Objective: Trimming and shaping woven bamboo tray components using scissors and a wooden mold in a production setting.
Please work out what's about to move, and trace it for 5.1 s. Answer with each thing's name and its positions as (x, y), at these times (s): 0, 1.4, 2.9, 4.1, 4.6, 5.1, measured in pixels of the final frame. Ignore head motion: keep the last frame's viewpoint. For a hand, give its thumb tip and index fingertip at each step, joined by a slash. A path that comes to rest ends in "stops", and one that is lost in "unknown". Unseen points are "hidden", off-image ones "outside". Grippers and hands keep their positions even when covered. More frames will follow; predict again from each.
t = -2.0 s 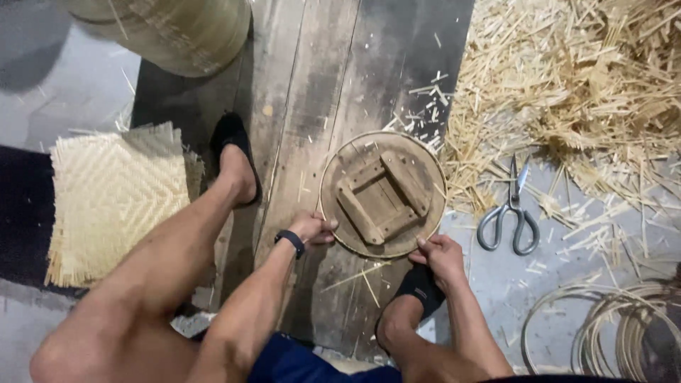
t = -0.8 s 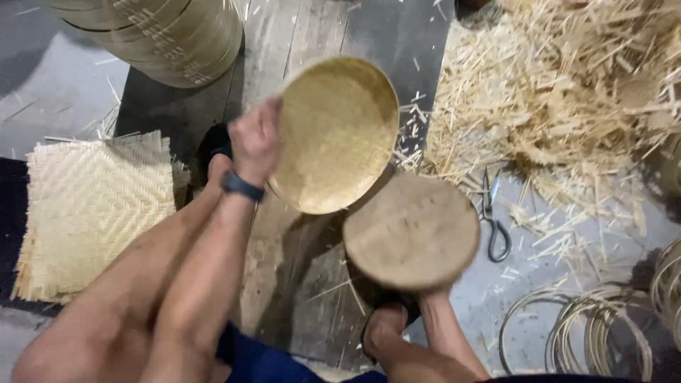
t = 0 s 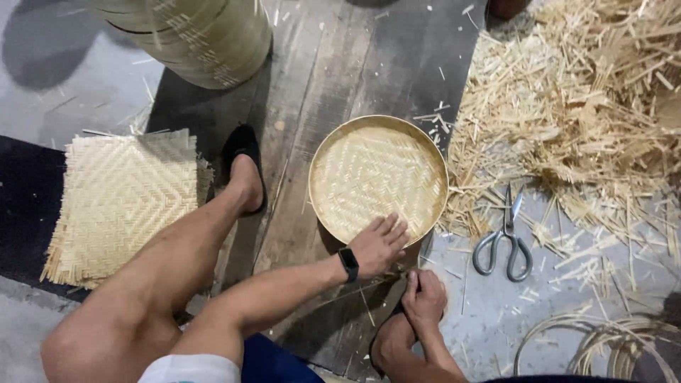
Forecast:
woven bamboo mat: (128, 205) (128, 205) (381, 210) (410, 216) (378, 185) (377, 189)
left hand: (401, 255)/(403, 225) (186, 106)/(126, 60) (353, 272)/(358, 263) (385, 250)/(387, 247) (329, 182)/(311, 148) (371, 236)/(382, 192)
right hand: (413, 271)/(414, 274) (452, 256)/(450, 258) (458, 233)/(445, 232) (373, 222)/(383, 191) (372, 226)/(381, 197) (518, 322)/(549, 329)

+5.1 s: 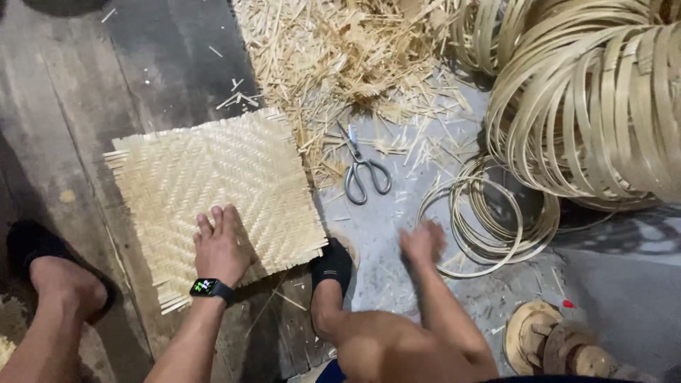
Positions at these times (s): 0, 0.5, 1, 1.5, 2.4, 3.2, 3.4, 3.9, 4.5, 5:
woven bamboo mat: (216, 204) (223, 209) (236, 210) (214, 226) stops
thin bamboo hoop: (470, 227) (463, 230) (446, 173) (395, 119) (233, 167) (221, 171) (214, 173) (239, 209) (228, 201) (237, 205)
thin bamboo hoop: hidden hidden (444, 143) (429, 191) (416, 174) stops
left hand: (245, 248)/(227, 204) (246, 249)/(230, 211) (252, 242)/(240, 209) (240, 184)/(209, 146) (107, 157)/(122, 176) (109, 186)/(127, 194) (116, 191)/(132, 191) (141, 202)/(163, 205) (136, 211)/(149, 214) (177, 229)/(167, 223)
right hand: (400, 231)/(420, 221) (426, 262)/(426, 256) (467, 192)/(462, 181) (508, 80)/(482, 80) (324, 93)/(305, 78) (321, 152)/(315, 121) (308, 152)/(306, 131) (307, 140)/(302, 162) (300, 170)/(300, 166) (302, 180)/(306, 172)

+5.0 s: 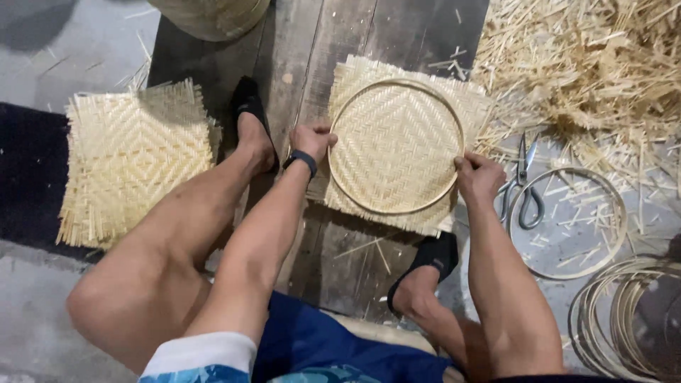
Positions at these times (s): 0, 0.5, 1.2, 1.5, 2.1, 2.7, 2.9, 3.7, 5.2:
woven bamboo mat: (399, 147) (399, 147) (401, 120) (410, 101) (402, 129) (397, 124) (402, 132) (414, 138) (433, 140)
thin bamboo hoop: (396, 147) (397, 147) (403, 141) (403, 136) (393, 163) (386, 151) (392, 149) (393, 145) (401, 156)
large metal scissors: (521, 183) (521, 183) (521, 183) (521, 183) (521, 183) (521, 183) (521, 183) (521, 183) (490, 206)
left hand: (334, 138)/(329, 129) (334, 146)/(329, 139) (385, 97)/(384, 80) (410, 66)/(409, 68) (404, 88)/(396, 91) (367, 81)/(351, 102) (356, 82)/(346, 94) (332, 104)/(337, 117) (436, 170)/(428, 125)
right hand: (459, 159)/(466, 154) (460, 161)/(465, 160) (376, 188)/(393, 153) (363, 181)/(370, 152) (445, 90)/(444, 100) (448, 108)/(439, 127) (457, 127)/(457, 128) (455, 158)/(454, 159) (480, 226)/(483, 227)

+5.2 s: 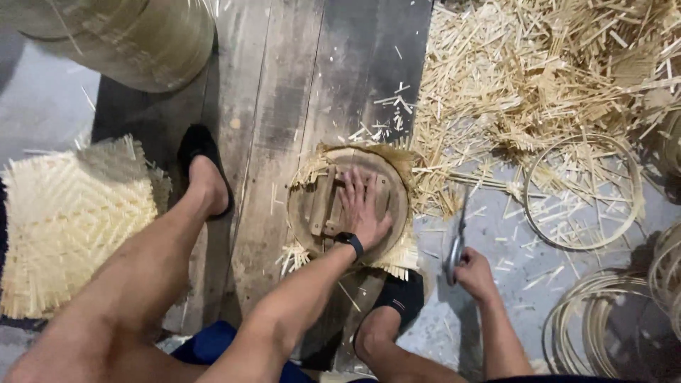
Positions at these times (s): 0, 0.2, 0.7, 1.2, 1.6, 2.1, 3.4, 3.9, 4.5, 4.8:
round wooden mold: (349, 202) (348, 201) (348, 209) (349, 207) (349, 209) (347, 208) (349, 212) (347, 212) (340, 208) (343, 217)
thin bamboo hoop: (349, 204) (349, 203) (350, 211) (349, 209) (349, 211) (347, 209) (349, 213) (347, 212) (340, 208) (343, 217)
large metal scissors: (459, 239) (430, 229) (417, 203) (429, 203) (418, 207) (431, 204) (419, 204) (416, 199) (412, 192) (406, 196)
left hand: (388, 215)/(372, 171) (388, 215)/(371, 171) (387, 221)/(372, 173) (375, 241)/(387, 194) (361, 251)/(389, 210) (387, 238)/(366, 194) (369, 260)/(370, 212) (346, 258)/(366, 222) (377, 232)/(353, 181) (370, 247)/(365, 194)
right hand: (451, 262)/(456, 260) (426, 250)/(444, 239) (424, 220)/(444, 209) (433, 224)/(447, 217) (430, 218)/(441, 203) (426, 217)/(434, 207) (421, 217)/(440, 211) (426, 218)/(446, 210) (423, 206)/(437, 204) (418, 213)/(435, 206)

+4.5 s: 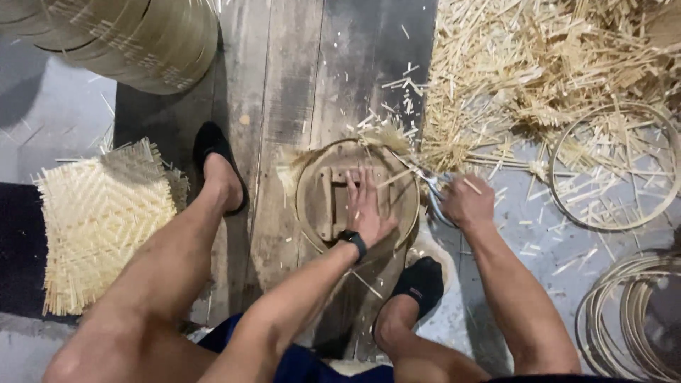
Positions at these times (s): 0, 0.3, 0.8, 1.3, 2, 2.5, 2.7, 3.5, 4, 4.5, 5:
round wooden mold: (356, 200) (360, 209) (360, 206) (359, 208) (362, 208) (361, 210) (354, 211) (357, 213) (362, 216) (384, 201) (377, 177)
woven bamboo mat: (356, 200) (360, 209) (359, 206) (358, 207) (362, 208) (361, 210) (354, 210) (359, 211) (362, 217) (382, 203) (369, 180)
thin bamboo hoop: (356, 200) (360, 209) (359, 206) (358, 207) (362, 208) (361, 210) (354, 210) (359, 211) (362, 217) (382, 203) (369, 180)
large metal scissors: (431, 181) (425, 185) (435, 188) (432, 188) (419, 176) (423, 177) (463, 189) (478, 196) stops
left hand: (396, 223)/(368, 172) (389, 237)/(381, 184) (366, 248)/(392, 202) (398, 229)/(368, 189) (378, 252)/(378, 201) (352, 257)/(379, 214) (334, 256)/(373, 220) (394, 157)/(386, 154) (326, 170)/(323, 168) (340, 240)/(333, 243) (333, 214)/(318, 206)
right hand: (443, 194)/(457, 191) (438, 201)/(455, 194) (442, 205)/(463, 196) (441, 207)/(460, 199) (434, 198)/(455, 182) (439, 197)/(452, 189) (461, 205)/(479, 204) (413, 213)/(414, 215) (417, 243)/(419, 245) (426, 242)/(427, 247) (378, 203)/(390, 181)

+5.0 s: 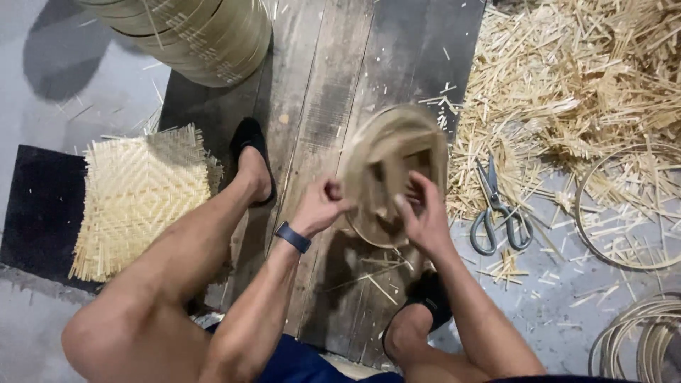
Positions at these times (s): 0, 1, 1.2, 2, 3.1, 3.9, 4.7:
woven bamboo mat: (144, 200) (144, 200) (144, 200) (144, 200) (147, 216) (383, 165) (381, 177)
left hand: (354, 205)/(340, 196) (344, 108)/(335, 127) (400, 165)/(395, 153) outside (227, 205)/(197, 196) (339, 225)/(335, 220) (387, 258)/(400, 223)
right hand: (402, 197)/(414, 178) (444, 239)/(421, 242) (429, 254)/(428, 261) (443, 262)/(442, 269) (447, 233)/(446, 237) (443, 251)/(442, 255) (455, 239)/(433, 232)

